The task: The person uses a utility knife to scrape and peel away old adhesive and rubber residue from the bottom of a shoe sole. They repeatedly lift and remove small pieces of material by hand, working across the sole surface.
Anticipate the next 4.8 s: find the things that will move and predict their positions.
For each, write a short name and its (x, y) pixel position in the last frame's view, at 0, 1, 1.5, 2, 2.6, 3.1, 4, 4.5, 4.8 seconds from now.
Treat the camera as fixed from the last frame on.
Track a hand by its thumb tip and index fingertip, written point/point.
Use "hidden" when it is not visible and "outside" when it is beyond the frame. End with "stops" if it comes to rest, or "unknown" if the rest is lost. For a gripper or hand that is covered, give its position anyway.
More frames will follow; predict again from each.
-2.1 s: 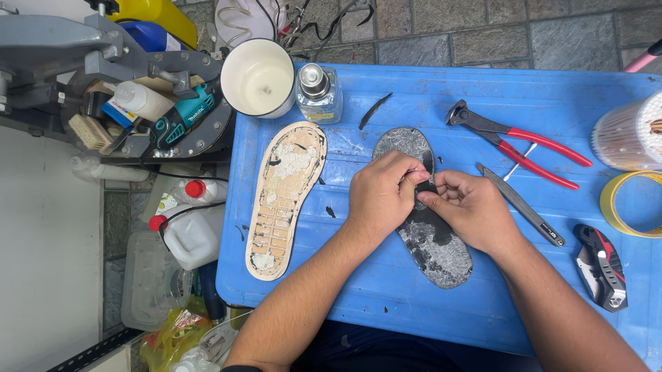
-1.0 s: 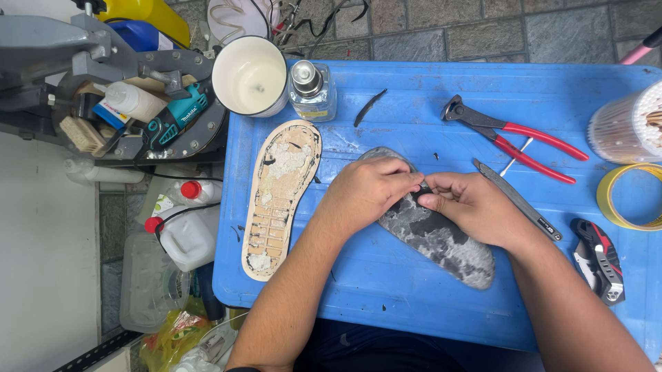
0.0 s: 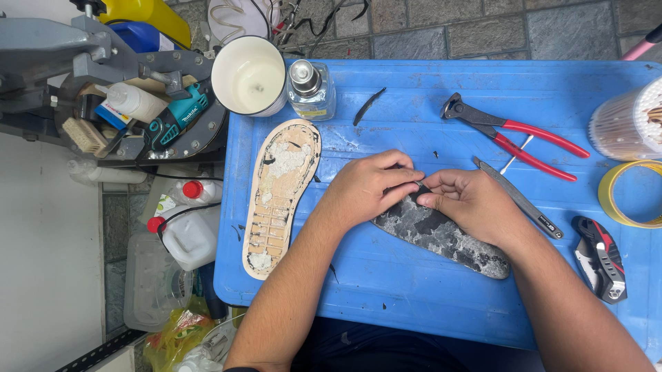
black and grey shoe insole: (426, 219) (427, 218) (427, 218) (426, 218) (425, 218) (423, 222) (435, 218) (441, 224) (441, 218)
left hand: (413, 189)/(420, 175) (414, 181)/(416, 168) (422, 190)/(415, 182) (420, 167)/(413, 160) (416, 184)/(408, 179) (407, 159)/(399, 154) (429, 191)/(412, 188) (426, 198)/(417, 206) (426, 184)/(417, 199)
right hand: (421, 202)/(418, 189) (424, 201)/(420, 191) (422, 201)/(421, 194) (422, 202)/(419, 196) (424, 201)/(423, 190) (418, 204)/(417, 200) (428, 202)/(421, 198) (427, 206)/(421, 206) (441, 189)/(424, 189)

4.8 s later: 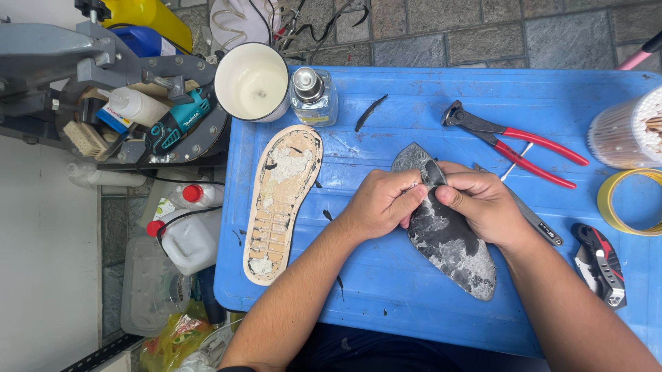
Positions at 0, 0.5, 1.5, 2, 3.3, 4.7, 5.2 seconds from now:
black and grey shoe insole: (440, 222) (436, 205) (412, 213) (382, 228) (430, 195) (412, 196) (395, 194)
left hand: (425, 189)/(416, 203) (424, 188)/(415, 173) (412, 166)/(408, 167) (382, 130)/(376, 136) (349, 155)/(368, 133) (397, 174)/(390, 147) (385, 167)/(395, 158)
right hand: (440, 193)/(423, 193) (453, 169)/(431, 172) (418, 189)/(413, 183) (388, 215)/(376, 209) (453, 180)/(457, 164) (447, 179)/(463, 147) (448, 188)/(447, 177)

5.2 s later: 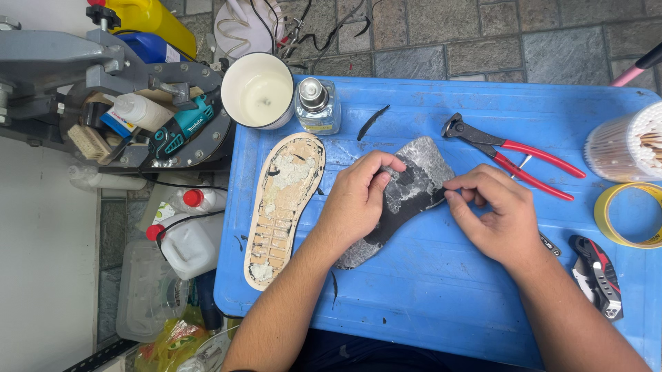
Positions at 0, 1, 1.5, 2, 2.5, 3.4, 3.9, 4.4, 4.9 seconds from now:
black and grey shoe insole: (397, 203) (397, 200) (397, 199) (399, 199) (412, 213) stops
slim grey utility knife: (519, 221) (519, 221) (519, 221) (519, 214) (513, 227) (480, 215) stops
left hand: (388, 176)/(398, 167) (405, 208)/(405, 180) (405, 203)/(405, 181) (391, 179)/(396, 167) (411, 201)/(424, 187) (406, 228)/(415, 193) stops
right hand: (450, 197)/(449, 187) (423, 192)/(431, 188) (455, 178)/(461, 176) (483, 195)/(487, 178) (470, 213)/(467, 191) (432, 230)/(416, 213) (433, 226)/(419, 208) (434, 228)/(418, 211) (427, 225)/(418, 207)

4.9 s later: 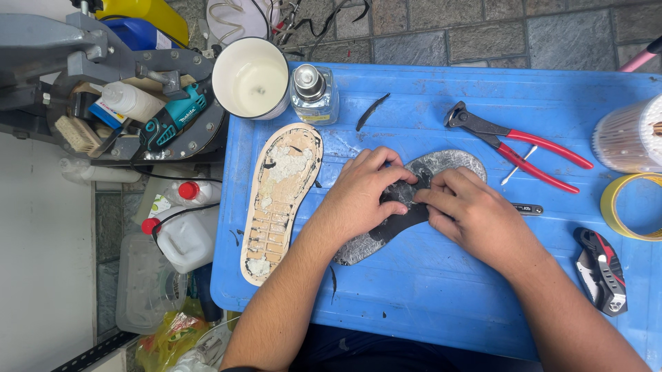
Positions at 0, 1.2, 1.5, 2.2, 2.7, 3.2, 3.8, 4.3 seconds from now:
black and grey shoe insole: (411, 206) (405, 198) (407, 200) (414, 202) (431, 215) (429, 226) (431, 221) (438, 223)
slim grey utility knife: (480, 205) (494, 196) (496, 198) (536, 213) (532, 219) (527, 225) stops
left hand: (407, 218)/(414, 182) (416, 198)/(411, 192) (417, 187)/(409, 167) (430, 167)/(434, 159) (393, 181)/(387, 173) (394, 184)/(392, 177) (410, 184)/(412, 169) (410, 183)/(405, 177)
right hand: (428, 217)/(418, 198) (453, 175)/(452, 160) (455, 174)/(455, 160) (505, 178)/(513, 161) (469, 181)/(476, 160) (410, 207)/(441, 138) (425, 199)/(427, 170) (430, 201)/(424, 184)

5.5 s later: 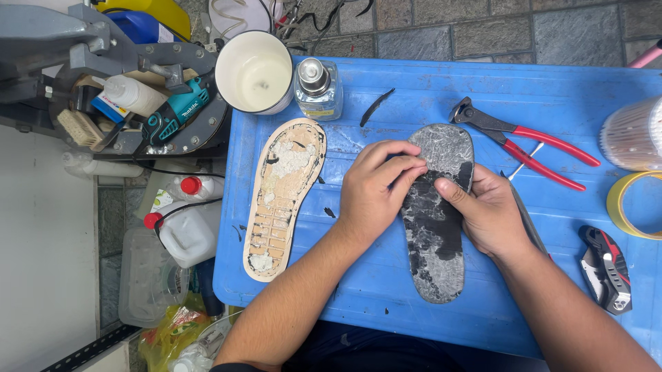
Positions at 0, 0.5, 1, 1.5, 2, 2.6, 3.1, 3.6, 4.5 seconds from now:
black and grey shoe insole: (435, 213) (421, 222) (425, 233) (432, 229) (427, 240) (420, 246) (418, 256) (420, 239) (416, 228)
left hand: (424, 169)/(420, 161) (408, 162)/(409, 160) (386, 139)/(384, 136) (417, 172)/(418, 151) (440, 185)/(442, 164) (439, 188)/(434, 181) (422, 188)/(415, 179) (426, 178)/(413, 156) (433, 190)/(429, 177)
right hand: (444, 183)/(436, 166) (427, 192)/(423, 176) (427, 206)/(423, 187) (439, 203)/(442, 167) (443, 194)/(440, 175) (446, 193)/(442, 186) (445, 196)/(430, 189) (465, 180)/(452, 167) (443, 197)/(446, 182)

